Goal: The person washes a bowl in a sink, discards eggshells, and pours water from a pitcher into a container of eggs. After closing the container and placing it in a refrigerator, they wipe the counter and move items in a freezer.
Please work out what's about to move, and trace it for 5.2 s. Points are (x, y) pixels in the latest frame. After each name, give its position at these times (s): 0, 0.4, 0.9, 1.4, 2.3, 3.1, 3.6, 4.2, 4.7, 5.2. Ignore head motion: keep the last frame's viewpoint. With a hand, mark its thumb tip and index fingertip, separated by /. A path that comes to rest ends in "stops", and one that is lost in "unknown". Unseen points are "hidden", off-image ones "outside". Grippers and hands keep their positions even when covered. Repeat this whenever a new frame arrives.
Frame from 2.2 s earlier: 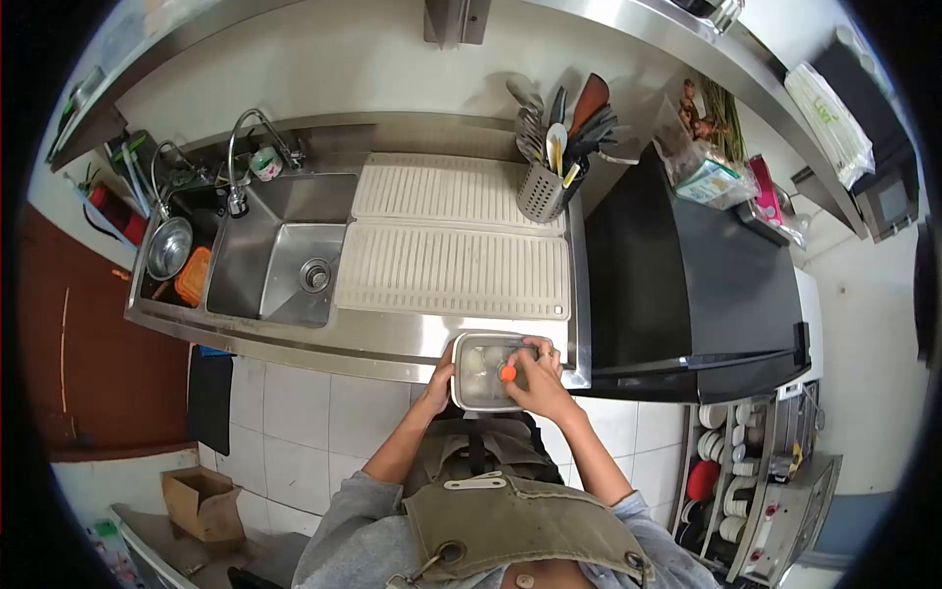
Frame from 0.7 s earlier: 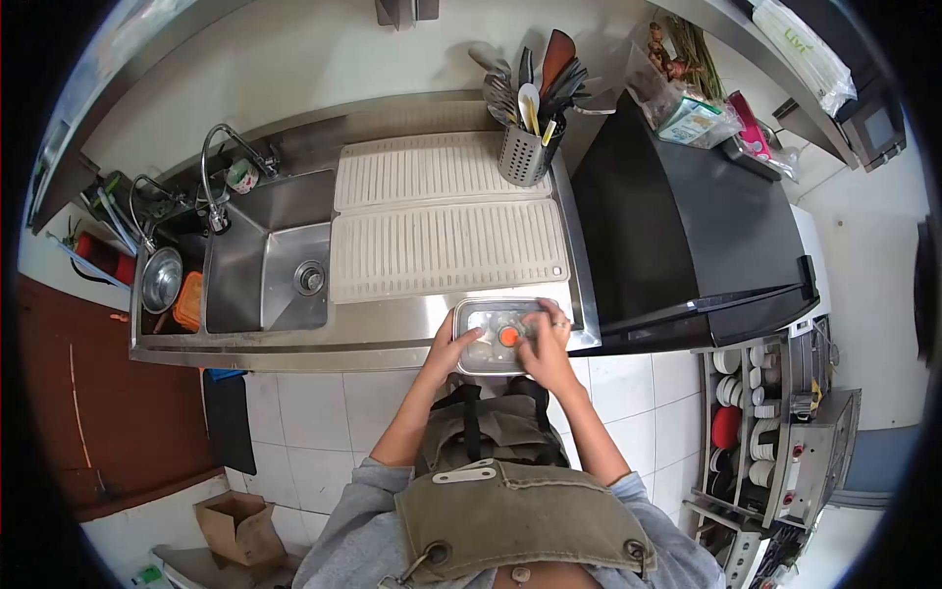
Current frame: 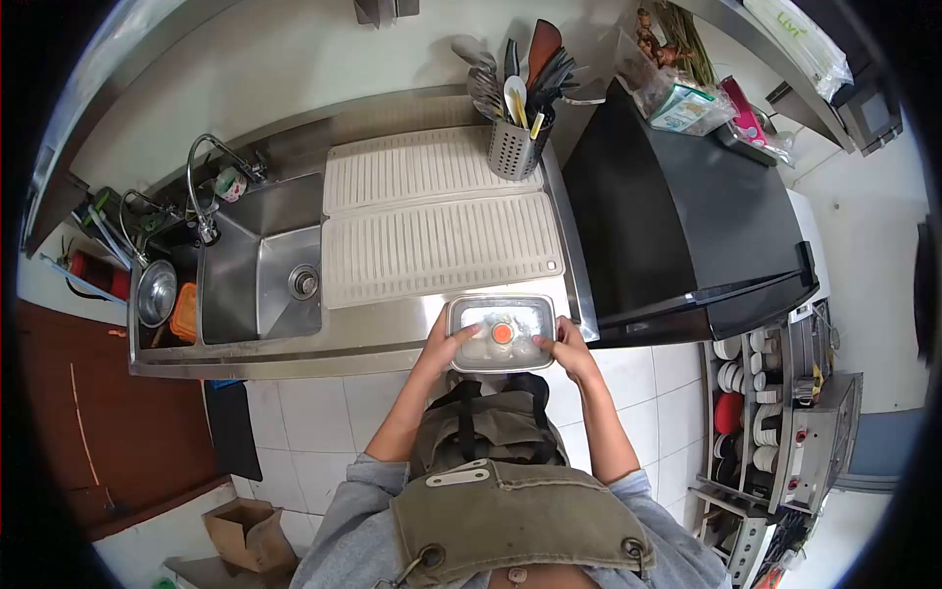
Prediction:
lidded steel egg container with orange valve: (502, 333) (512, 312) (583, 294) (707, 420) (740, 333) (729, 287) (744, 305) hidden hidden hidden
black refrigerator door: (706, 309) (706, 309) (706, 309) (740, 358) (768, 380) (765, 387) (772, 377) (808, 357) (798, 381) (786, 422)
left hand: (476, 327)/(465, 302) (479, 328)/(467, 300) (460, 312)/(463, 314) (500, 376)/(506, 369) (612, 348)/(610, 343) (626, 261)/(625, 270) (613, 407)/(608, 398) (685, 332)/(674, 294) (692, 325)/(657, 293) (782, 432)/(787, 400)
right hand: (533, 338)/(545, 334) (532, 338)/(545, 332) (702, 328)/(720, 316) (722, 441)/(737, 439) (795, 485)/(792, 486) (785, 489)/(781, 492) (759, 497)/(748, 484) (734, 383)/(748, 368) (719, 349)/(732, 330) (649, 524)/(656, 518)

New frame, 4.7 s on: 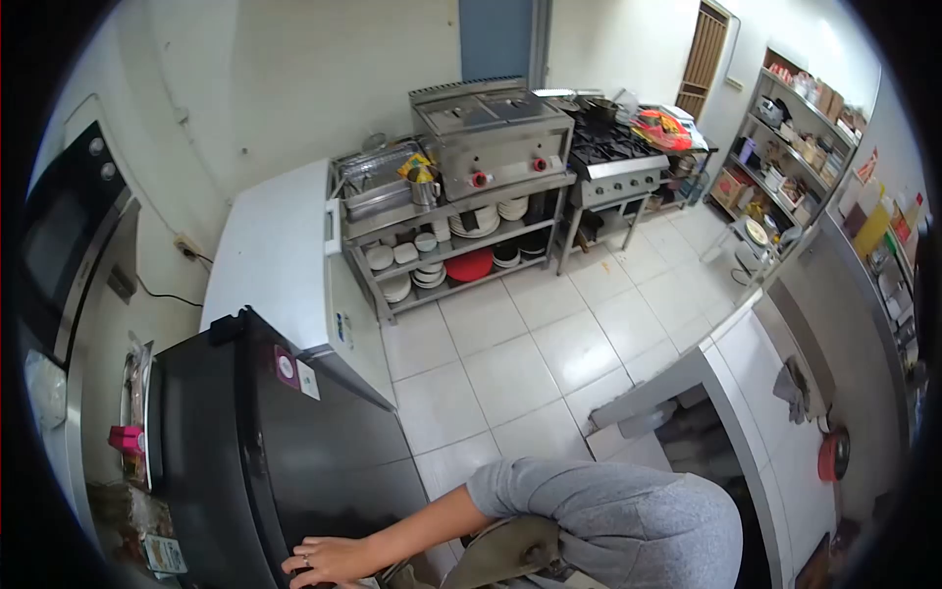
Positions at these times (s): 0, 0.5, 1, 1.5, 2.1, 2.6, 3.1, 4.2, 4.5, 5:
black refrigerator door: (324, 456) (392, 507) stops
gray cleaning cloth: (792, 389) (792, 389) (792, 389) (787, 376) (791, 508) (800, 482) (756, 372) (817, 531) (809, 546) (790, 587)
left hand: (315, 587)/outside (398, 463)/(347, 492) (605, 306)/(596, 275) (715, 297)/(723, 279) (749, 293)/(761, 284) (773, 304)/(776, 293) (811, 315)/(810, 311) (829, 419)/(825, 418) (838, 520)/(838, 521) unknown
right hand: (323, 586)/(300, 583) (581, 431)/(575, 416) (757, 362)/(765, 355) (785, 349)/(787, 365) (799, 481)/(805, 497) (804, 461)/(814, 470) (748, 365)/(765, 353) (832, 508)/(833, 514) (812, 544)/(822, 537) outside/(801, 583)

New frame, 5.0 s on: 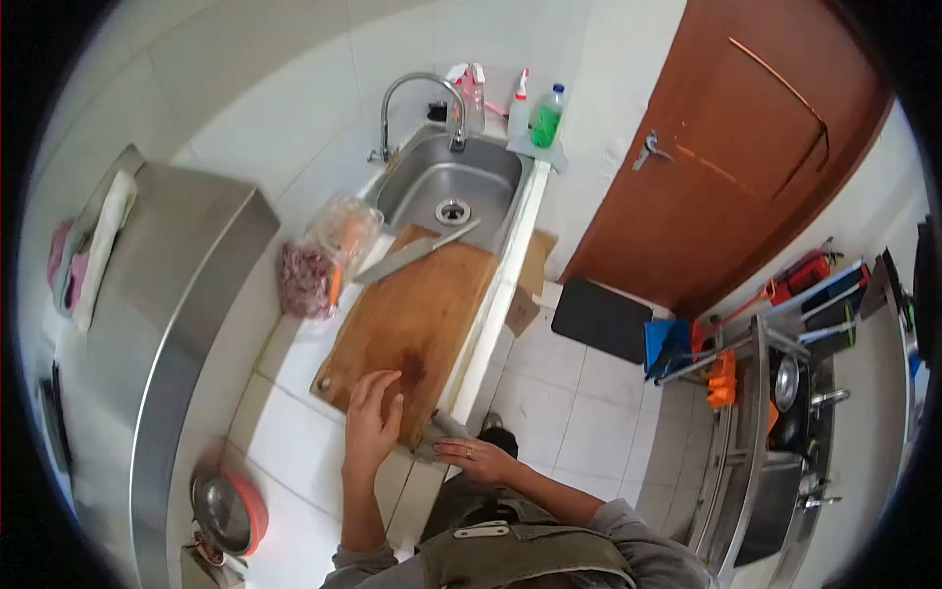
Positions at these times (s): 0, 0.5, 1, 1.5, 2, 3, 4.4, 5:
gray cleaning cloth: (445, 437) (501, 290) (525, 187) (476, 209) (289, 342) (315, 498) (405, 362) (437, 395)
large steel kitchen knife: (417, 252) (412, 256) (425, 300) stops
left hand: (399, 397)/(396, 375) (471, 230)/(473, 209) (485, 252)/(480, 221) (493, 280)/(471, 260) (512, 503)/(489, 522) outside (428, 393)/(399, 368) (407, 457)/(396, 418)
right hand: (467, 465)/(438, 455) (519, 315)/(492, 307) (541, 199)/(526, 192) (471, 196)/(458, 194) (281, 350)/(263, 340) (334, 458)/(312, 474) (416, 350)/(381, 351) (418, 378)/(391, 371)

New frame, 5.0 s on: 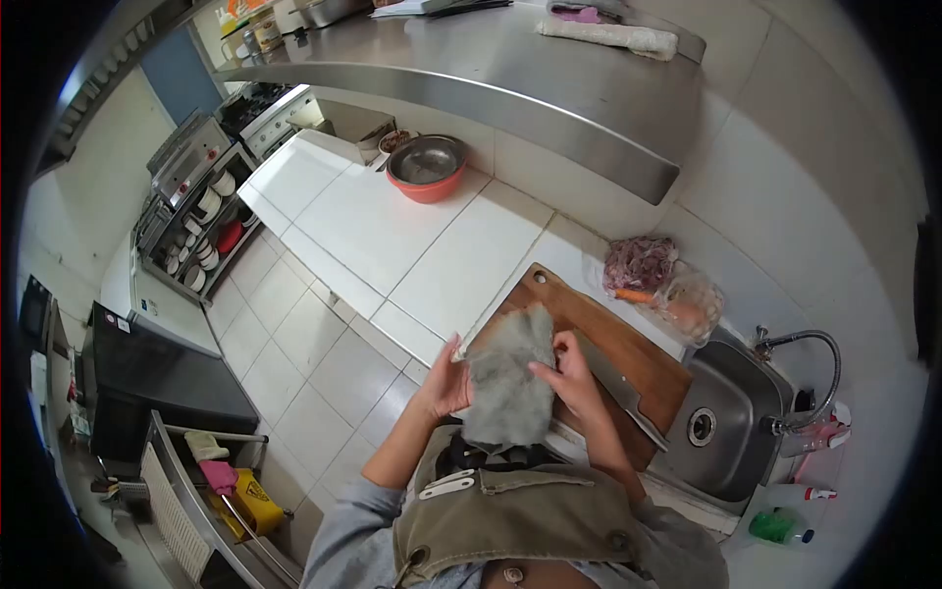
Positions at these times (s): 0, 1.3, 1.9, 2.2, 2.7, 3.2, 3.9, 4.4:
gray cleaning cloth: (509, 377) (538, 340) (535, 334) (528, 336) (557, 232) (427, 285) (510, 201) (334, 323)
left hand: (457, 337)/(498, 337) (468, 325)/(472, 315) (517, 341)/(528, 335) (384, 339)/(395, 322) (289, 427)/(295, 413) (279, 429)/(278, 419) (239, 420)/(235, 414) (256, 337)/(252, 328)
right hand: (532, 365)/(544, 341) (610, 344)/(607, 347) (549, 352)/(545, 331) (531, 348)/(526, 338) (555, 230)/(549, 214) (423, 286)/(413, 274) (504, 202)/(507, 194) (336, 316)/(336, 314)

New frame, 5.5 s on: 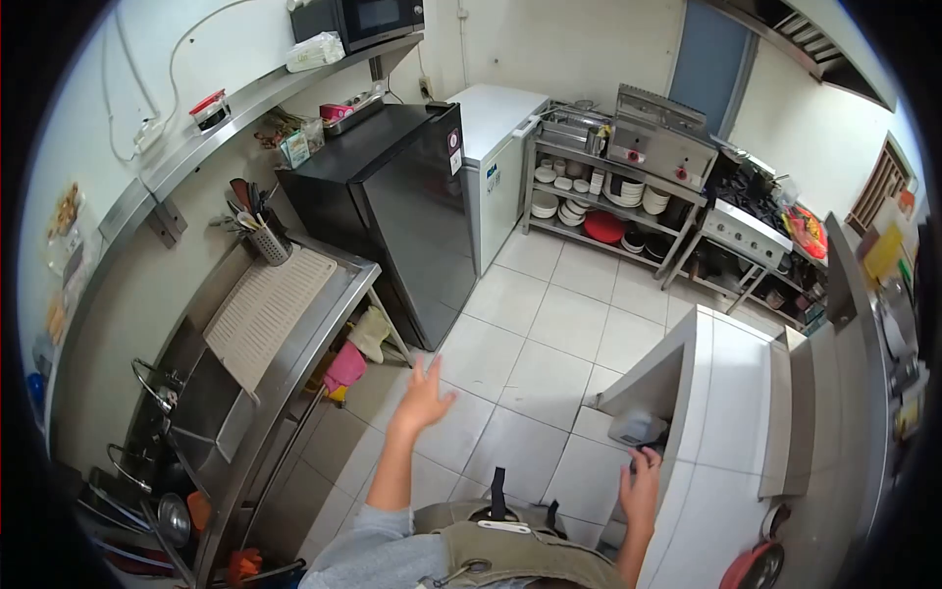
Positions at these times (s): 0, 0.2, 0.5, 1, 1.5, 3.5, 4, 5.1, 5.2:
black refrigerator door: (419, 228) (419, 228) (406, 219) (416, 224) (484, 202) (438, 113) stops
gray cleaning cloth: (637, 430) (638, 392) (636, 343) hidden hidden hidden hidden hidden hidden
white chest freezer lid: (493, 115) (493, 115) (493, 115) (493, 115) (493, 115) hidden (438, 76) (416, 94) (416, 94)
left hand: (455, 396)/(436, 355) (416, 285)/(392, 254) (390, 184)/(366, 166) (406, 164)/(398, 169) (477, 162)/(460, 160) unknown
right hand: (623, 469)/(630, 452) (628, 422)/(632, 406) (646, 328)/(649, 317) (569, 169)/(564, 163) (521, 137)/(512, 131) unknown

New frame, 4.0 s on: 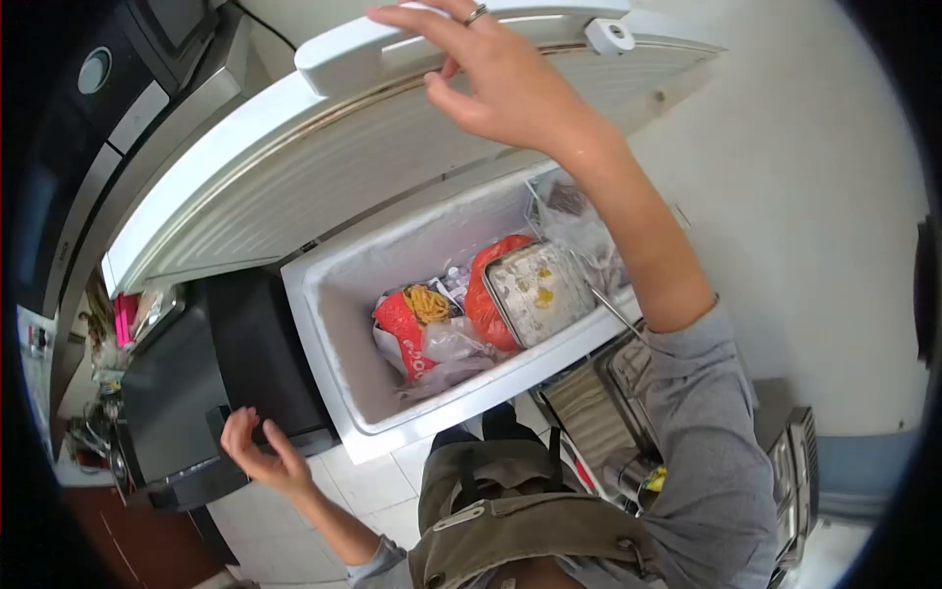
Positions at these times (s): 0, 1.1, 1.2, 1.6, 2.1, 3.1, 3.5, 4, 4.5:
frosty plastic box with yellow spots: (542, 292) (541, 290) (541, 291) (516, 286) (409, 300) stops
metal tray of wrapped yellow food: (497, 302) (497, 302) (497, 302) (497, 302) (497, 302) (529, 294) (517, 300) (506, 308) (474, 323)
left hand: (259, 426)/(241, 415) (517, 322)/(513, 321) (517, 321)/(515, 318) (480, 307)/(483, 304) (383, 320)/(384, 318) (506, 311)/(499, 309) (489, 312)/(479, 304) (477, 324)/(478, 313) (441, 334)/(442, 336)
right hand: (442, 80)/(390, 15) (565, 352)/(568, 332) (562, 361)/(565, 342) (566, 341)/(571, 320) (546, 341)/(549, 320) (544, 329)/(551, 314) (542, 330)/(548, 314) stops

